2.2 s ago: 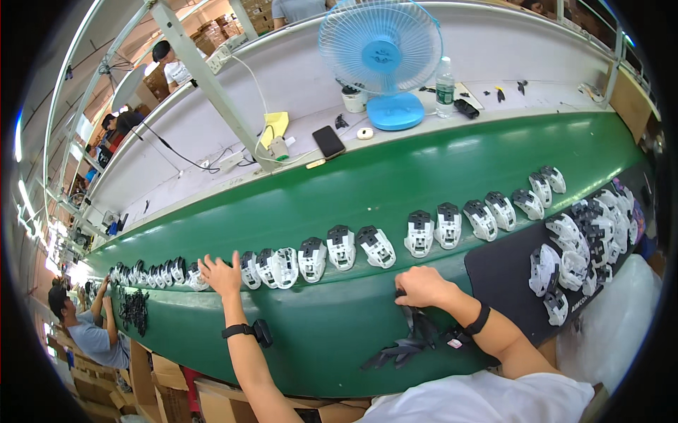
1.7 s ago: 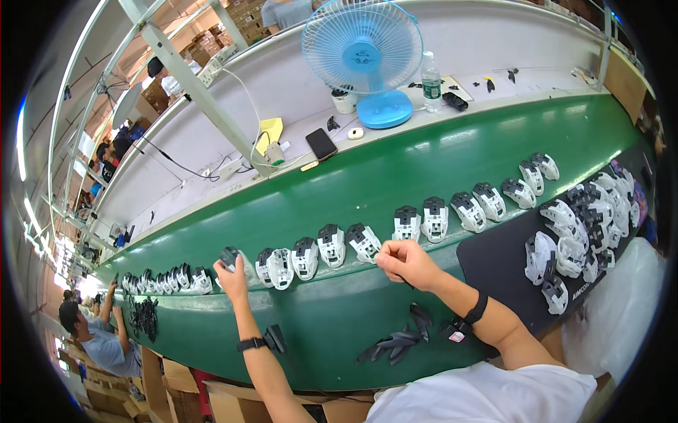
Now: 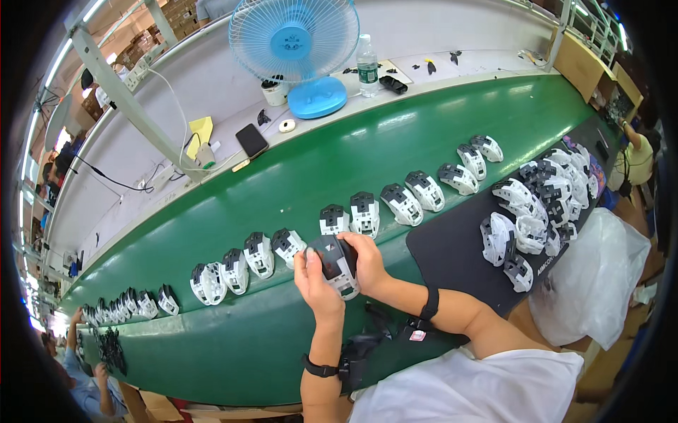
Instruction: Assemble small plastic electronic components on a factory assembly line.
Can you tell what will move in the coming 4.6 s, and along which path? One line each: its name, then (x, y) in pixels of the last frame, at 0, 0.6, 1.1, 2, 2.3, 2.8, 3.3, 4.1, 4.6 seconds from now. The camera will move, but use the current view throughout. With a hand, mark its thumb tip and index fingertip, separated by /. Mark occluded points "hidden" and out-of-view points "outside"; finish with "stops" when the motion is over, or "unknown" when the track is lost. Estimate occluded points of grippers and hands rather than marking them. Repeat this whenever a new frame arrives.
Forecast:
white and black mouse shell: (335, 265) (178, 292) (176, 290) (176, 290) (176, 290) (176, 290) (176, 290) hidden hidden
white and black mouse shell: (200, 283) (200, 283) (190, 282) (313, 268) (322, 265) (331, 269) (331, 263) (172, 292) (171, 292)
black curved plastic cover: (349, 256) (185, 288) (184, 288) (181, 290) (181, 290) (181, 290) (181, 290) hidden hidden
black curved plastic cover: hidden (367, 302) (351, 266) (333, 251) (342, 249) (337, 255) (338, 255) (176, 281) (172, 285)
black curved plastic cover: hidden hidden hidden hidden hidden hidden hidden (356, 329) (337, 321)
left hand: (304, 252)/(315, 254) (166, 279)/(167, 285) (201, 274)/(190, 279) (302, 260)/(292, 246) (305, 264)/(291, 251) (310, 269)/(309, 253) (301, 256)/(317, 249) (167, 279)/(163, 283) (217, 279)/(198, 275)
right hand: (351, 234)/(338, 234) (369, 309)/(373, 295) (347, 276)/(345, 266) (330, 233)/(316, 234) (342, 230)/(328, 227) (343, 243)/(334, 256) (336, 232)/(327, 248) (364, 331)/(340, 319) (352, 322)/(346, 309)

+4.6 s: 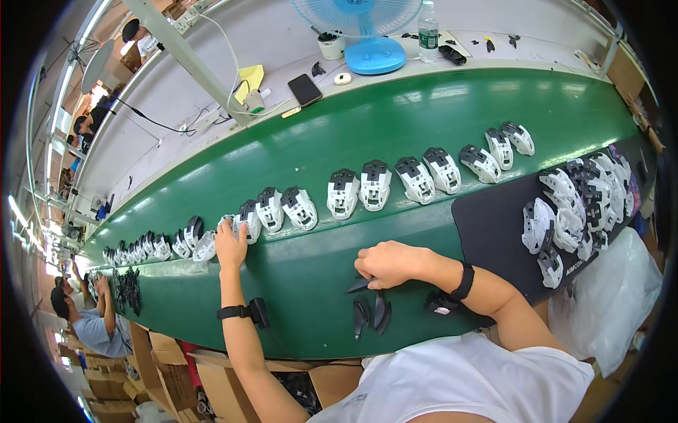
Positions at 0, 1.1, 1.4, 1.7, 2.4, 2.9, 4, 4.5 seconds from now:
white and black mouse shell: (229, 226) (333, 207) (345, 213) (368, 218) (376, 224) (374, 224) (187, 236) (187, 236)
white and black mouse shell: (250, 221) (250, 221) (250, 221) (250, 221) (250, 221) (250, 221) (250, 221) (224, 215)
black curved plastic cover: (360, 284) (416, 188) (413, 209) (404, 197) (402, 213) (398, 213) hidden hidden
left hand: (245, 226)/(227, 221) (308, 199)/(324, 182) (318, 198)/(338, 185) (346, 203)/(362, 187) (360, 211)/(369, 200) (363, 212)/(373, 206) (204, 214)/(190, 209) (243, 207)/(221, 201)
right hand: (375, 288)/(372, 274) (405, 203)/(396, 171) (409, 223)/(398, 201) (405, 198)/(399, 158) (410, 176)/(385, 198) (403, 184)/(394, 212) (373, 312)/(353, 301) (374, 289)/(362, 276)

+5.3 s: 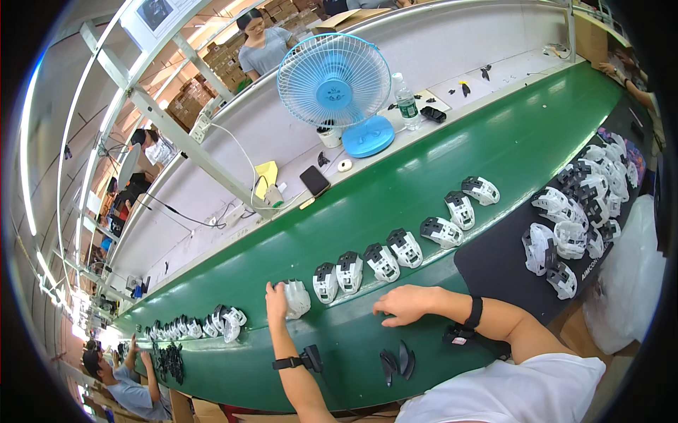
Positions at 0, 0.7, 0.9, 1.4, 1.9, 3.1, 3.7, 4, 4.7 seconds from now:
white and black mouse shell: (290, 299) (284, 277) (404, 254) hidden hidden hidden hidden hidden hidden
white and black mouse shell: (296, 299) (281, 281) (387, 263) (420, 264) (452, 263) stops
white and black mouse shell: (301, 299) (287, 285) (400, 267) (501, 259) stops
white and black mouse shell: (325, 282) (325, 282) (325, 282) (325, 282) (316, 281) (362, 291) (381, 294) (385, 299) (389, 297)
black curved plastic cover: hidden hidden hidden hidden (388, 366) (379, 277) (392, 282) (397, 284) (402, 280)
left hand: (282, 282)/(263, 279) (274, 272)/(266, 272) (382, 269)/(373, 241) (495, 256)/(476, 236) (307, 273)/(289, 276) (357, 289)/(351, 277) (391, 286)/(379, 281) (391, 283)/(383, 284) (389, 283)/(385, 283)
right hand: (388, 325)/(380, 313) (382, 337)/(370, 325) (381, 358)/(364, 346) (380, 381)/(357, 369) (397, 358)/(384, 351) (380, 284)/(385, 277) (392, 266)/(386, 267) (398, 266)/(397, 277) (406, 260)/(398, 266)

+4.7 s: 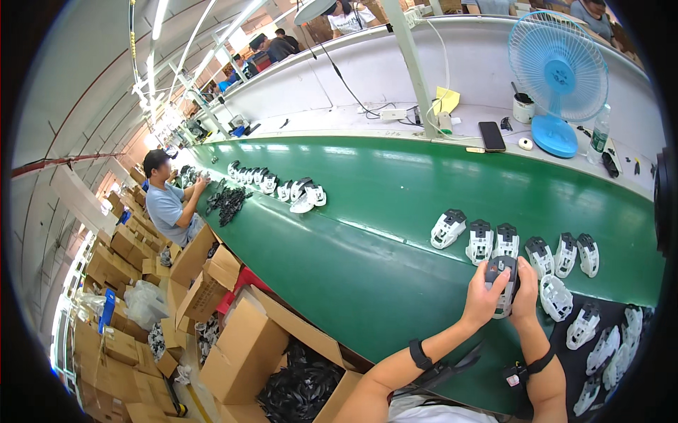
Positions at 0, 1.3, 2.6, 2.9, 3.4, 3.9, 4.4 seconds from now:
white and black mouse shell: (500, 286) (500, 289) (504, 291) (504, 288) (513, 295) (516, 296) (519, 297)
black curved plastic cover: (512, 279) (514, 285) (515, 285) (515, 281) (524, 291) (527, 290) (532, 295)
left hand: (504, 273)/(497, 269) (499, 266)/(499, 276) (496, 267)/(504, 270) (498, 261)/(506, 266) (518, 272)/(517, 275) (521, 279)/(515, 287) (522, 277)/(519, 284)
right hand: (527, 264)/(514, 264) (523, 259)/(514, 267) (528, 266)/(518, 283) (526, 262)/(516, 277) (533, 262)/(526, 274) (541, 265)/(529, 285) (541, 265)/(528, 273)

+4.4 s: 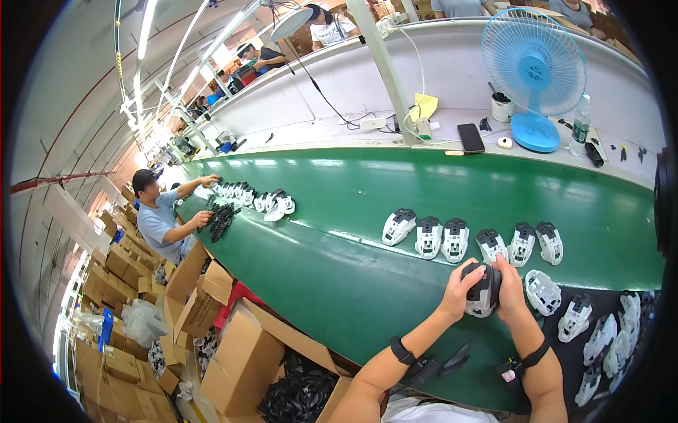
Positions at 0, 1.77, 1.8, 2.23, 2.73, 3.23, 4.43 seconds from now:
white and black mouse shell: (481, 289) (475, 292) (474, 292) (476, 290) (475, 285) (341, 227) hidden
black curved plastic cover: (494, 286) (485, 289) (484, 289) (485, 288) (486, 280) (348, 223) hidden
left hand: (478, 268)/(477, 275) (476, 272)/(471, 284) (476, 273)/(471, 285) (459, 264)/(468, 279) (453, 258)/(468, 263) (336, 203)/(328, 207) (389, 207)/(379, 201)
right hand: (502, 255)/(491, 264) (492, 266)/(479, 282) (492, 266)/(479, 282) (490, 262)/(478, 284) (493, 262)/(480, 269) (481, 271)/(483, 273) (460, 229)/(468, 207)

